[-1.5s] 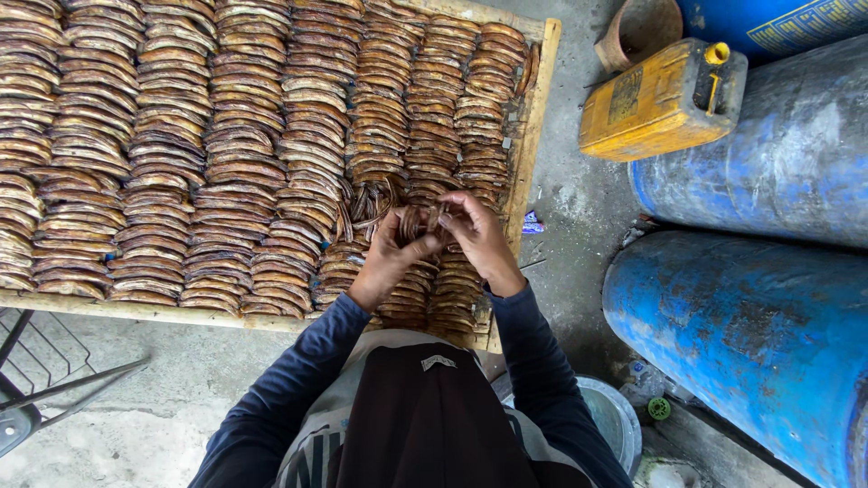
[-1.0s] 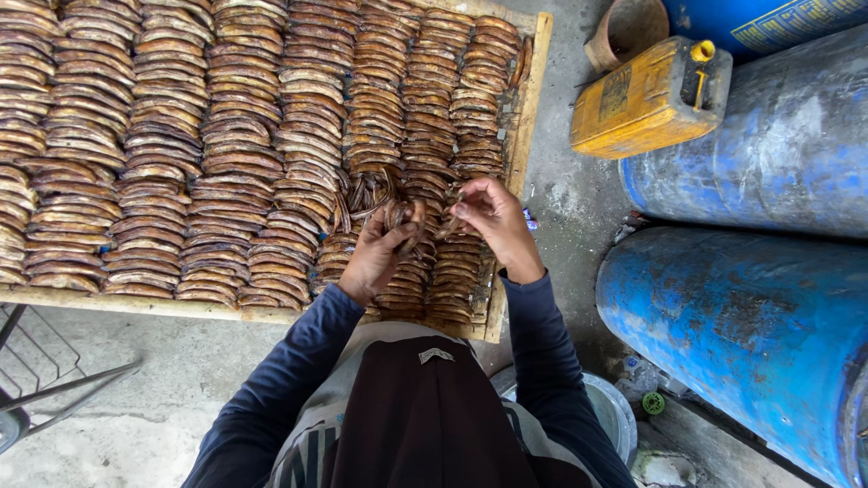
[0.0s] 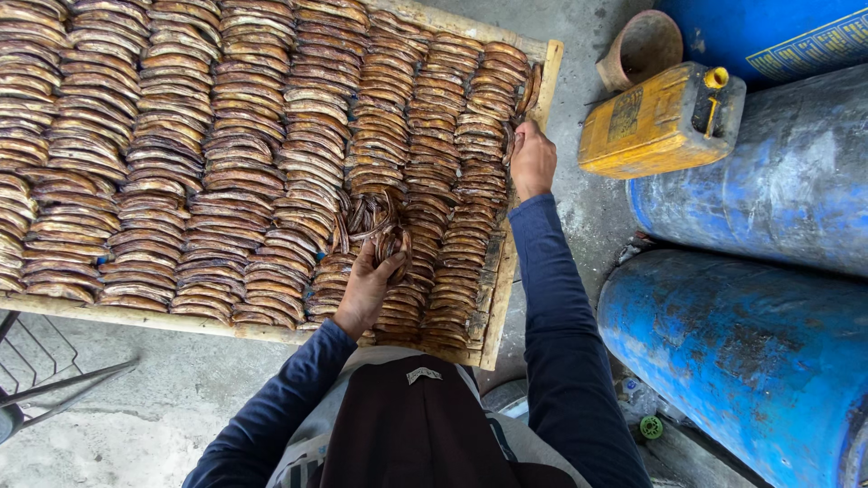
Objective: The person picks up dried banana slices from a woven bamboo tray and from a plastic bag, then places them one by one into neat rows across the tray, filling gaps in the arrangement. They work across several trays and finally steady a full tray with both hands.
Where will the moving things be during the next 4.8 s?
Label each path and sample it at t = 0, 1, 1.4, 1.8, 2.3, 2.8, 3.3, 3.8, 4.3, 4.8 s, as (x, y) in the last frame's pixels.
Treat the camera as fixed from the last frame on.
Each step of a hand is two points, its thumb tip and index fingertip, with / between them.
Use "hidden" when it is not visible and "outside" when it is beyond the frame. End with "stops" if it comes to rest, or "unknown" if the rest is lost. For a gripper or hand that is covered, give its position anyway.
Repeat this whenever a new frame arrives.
handful of dried banana slices: (391, 248) (408, 245) (404, 255) (407, 247) (418, 247) (410, 247) (407, 255) (407, 255) (430, 268) (436, 281)
dried banana slice: hidden (497, 218) (519, 150) (517, 141) (518, 141) (518, 141) (518, 141) (518, 141) hidden hidden
dried banana slice: hidden hidden hidden hidden hidden (504, 237) (508, 215) (511, 185) stops
left hand: (400, 258)/(396, 242) (422, 247)/(421, 237) (412, 256)/(410, 243) (410, 253)/(406, 239) (419, 251)/(419, 237) (416, 249)/(420, 242) (412, 255)/(417, 250) (411, 253)/(417, 247) (427, 267)/(439, 262) (451, 298)/(451, 287)
right hand: (519, 130)/(521, 127) (499, 202)/(503, 198) (524, 135)/(530, 129) (521, 119)/(521, 117) (515, 176)/(515, 161) (486, 242)/(497, 226) (509, 209)/(512, 208) (512, 179)/(521, 176) (461, 264)/(458, 239) (481, 296)/(486, 282)

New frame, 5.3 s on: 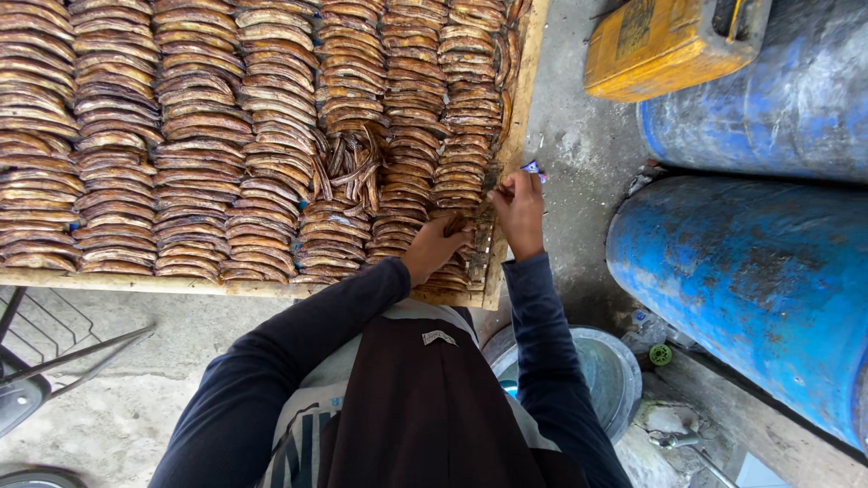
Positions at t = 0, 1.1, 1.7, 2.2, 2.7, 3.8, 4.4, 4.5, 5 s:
handful of dried banana slices: (454, 225) (449, 222) (448, 221) (441, 213) (434, 221) (418, 208) (426, 204) (428, 204) (442, 222)
dried banana slice: (496, 187) (492, 162) (492, 162) (492, 162) (492, 162) (492, 162) hidden hidden hidden
dried banana slice: hidden hidden (484, 182) (503, 162) stops
dried banana slice: hidden hidden hidden hidden (450, 230) (482, 221) (483, 206) stops
left hand: (470, 233)/(470, 230) (444, 204)/(462, 204) (445, 210)/(459, 206) (439, 203)/(454, 198) (420, 189)/(448, 183) (418, 206)/(427, 200) (423, 201)/(435, 195) (426, 201)/(439, 193) (443, 209)/(460, 211)
right hand: (492, 194)/(508, 185) (462, 220)/(471, 205) (490, 191)/(493, 185) (508, 169)/(511, 162) (449, 243)/(456, 225) (486, 220)/(483, 215) (483, 213)/(487, 192) (492, 208)/(493, 189) (450, 231)/(454, 210)

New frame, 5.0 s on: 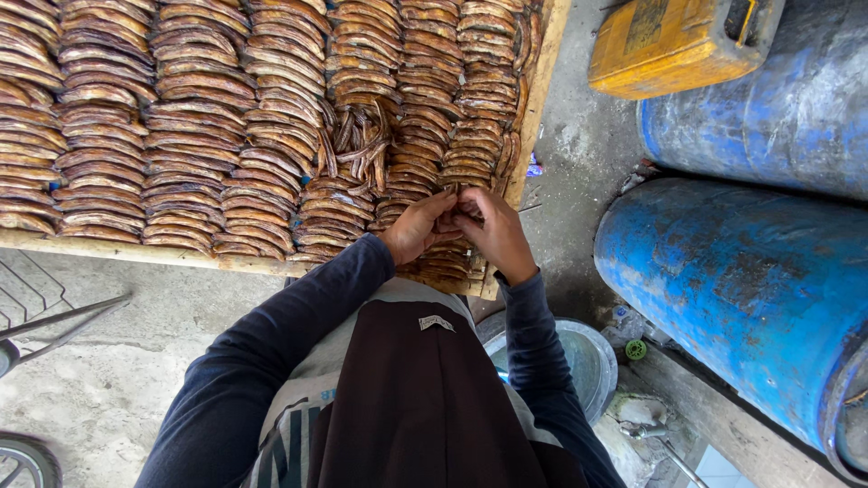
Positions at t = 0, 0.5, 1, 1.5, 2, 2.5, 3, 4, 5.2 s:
handful of dried banana slices: (449, 210) (448, 201) (448, 200) (445, 204) (447, 211) (461, 223) (490, 224) (476, 225) hidden
left hand: (451, 196)/(467, 199) (449, 199)/(461, 191) (448, 199)/(462, 190) (443, 186)/(465, 182) (442, 189)/(465, 188) (473, 229)/(468, 222) (496, 233)/(493, 222) (464, 191)/(487, 229) (469, 268)/(462, 261)
right hand: (459, 220)/(464, 198) (508, 201)/(513, 191) (499, 201)/(503, 191) (508, 198)/(511, 185) (454, 221)/(459, 207) (489, 243)/(491, 231) (512, 197)/(511, 189) (510, 204)/(512, 193) (481, 235)/(487, 229)

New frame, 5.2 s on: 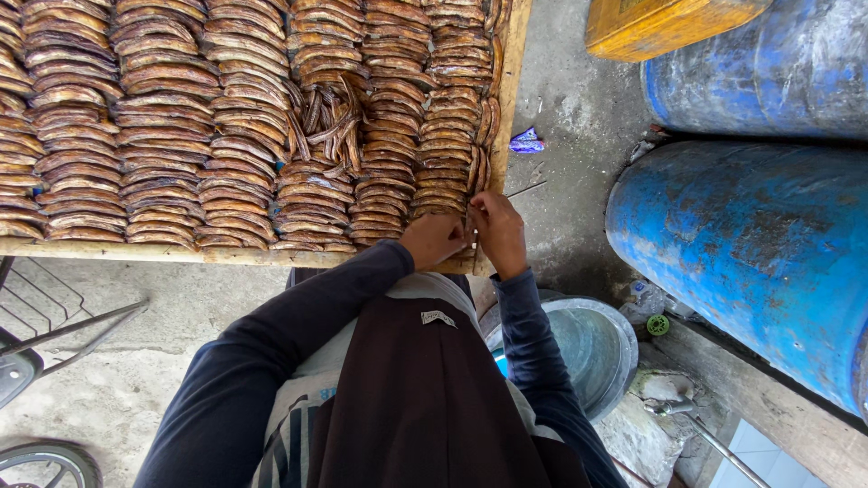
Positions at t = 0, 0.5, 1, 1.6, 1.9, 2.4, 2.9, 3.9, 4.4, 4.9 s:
small bunch of dried banana slices: hidden hidden (291, 119) (332, 155) (368, 174) (368, 176) (372, 177) (413, 198) (405, 206) (403, 197)
dried banana slice: hidden hidden hidden hidden hidden (426, 188) (483, 230) hidden hidden hidden
dried banana slice: hidden hidden hidden hidden hidden hidden hidden hidden (460, 195) (476, 222)
left hand: (465, 245)/(458, 239) (362, 135)/(320, 100) (306, 131)/(302, 118) (341, 153)/(348, 158) (380, 175)/(377, 177) (363, 154)/(370, 157) (367, 155)/(372, 158) (421, 202)/(418, 192) (413, 190)/(416, 196) (403, 182)/(407, 185)
right hand: (473, 209)/(478, 202) (468, 199)/(470, 191) (427, 180)/(426, 170) (355, 158)/(345, 131) (385, 173)/(393, 162) (454, 190)/(456, 185) (491, 229)/(494, 227) (410, 219)/(429, 191) (472, 202)/(475, 191) (478, 237)/(482, 225)

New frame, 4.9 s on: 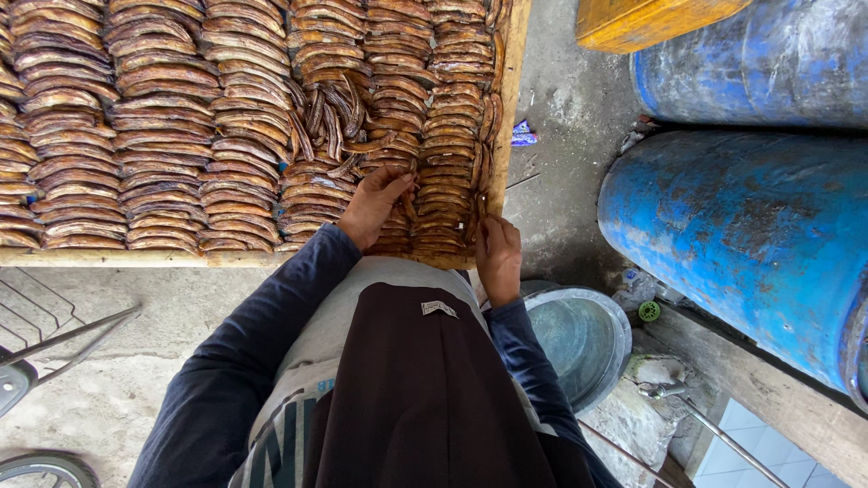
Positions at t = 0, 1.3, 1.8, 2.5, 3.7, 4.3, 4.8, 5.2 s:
loose pile of dried banana slices: (328, 118) (328, 118) (328, 118) (328, 118) (320, 100) (314, 110) (231, 120) (214, 194)
left hand: (407, 178)/(411, 182) (415, 189)/(422, 187) (413, 188)/(420, 188) (407, 190)/(413, 187) (327, 116)/(304, 86) (321, 115)/(323, 105) (238, 98)/(261, 95) (226, 165)/(248, 153)
right hand: (482, 232)/(486, 219) (476, 219)/(483, 200) (497, 243)/(504, 238) (494, 232)/(498, 224) (354, 101)/(361, 75) (329, 111)/(332, 93) (290, 78)/(283, 73) (352, 133)/(338, 125)

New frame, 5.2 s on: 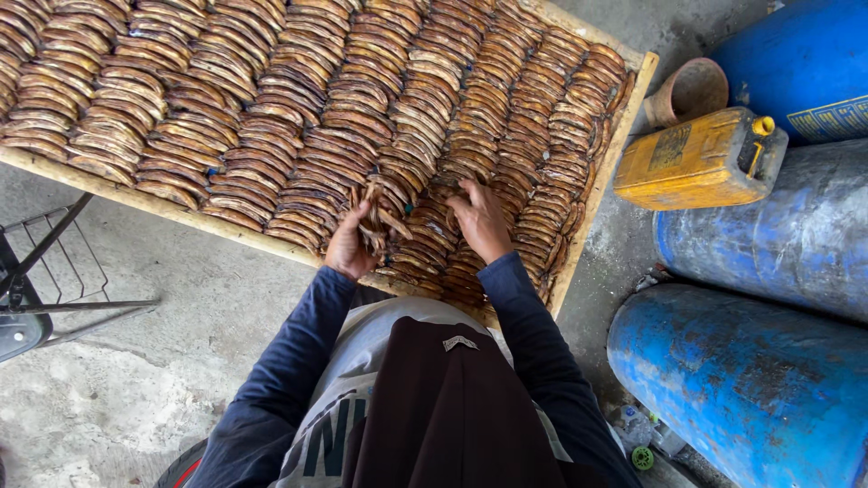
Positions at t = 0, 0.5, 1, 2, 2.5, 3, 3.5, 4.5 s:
loose pile of dried banana slices: (374, 221) (372, 229) (357, 225) (331, 263) (216, 236) outside outside hidden
left hand: (366, 204)/(380, 200) (376, 218)/(387, 216) (345, 209)/(363, 203) (327, 255)/(338, 250) (213, 221)/(227, 217) outside outside outside
right hand: (458, 209)/(450, 200) (458, 182)/(461, 175) (468, 174)/(465, 171) (376, 226)/(375, 218) (209, 243)/(202, 241) (42, 229)/(37, 226) outside (38, 197)/(43, 182)

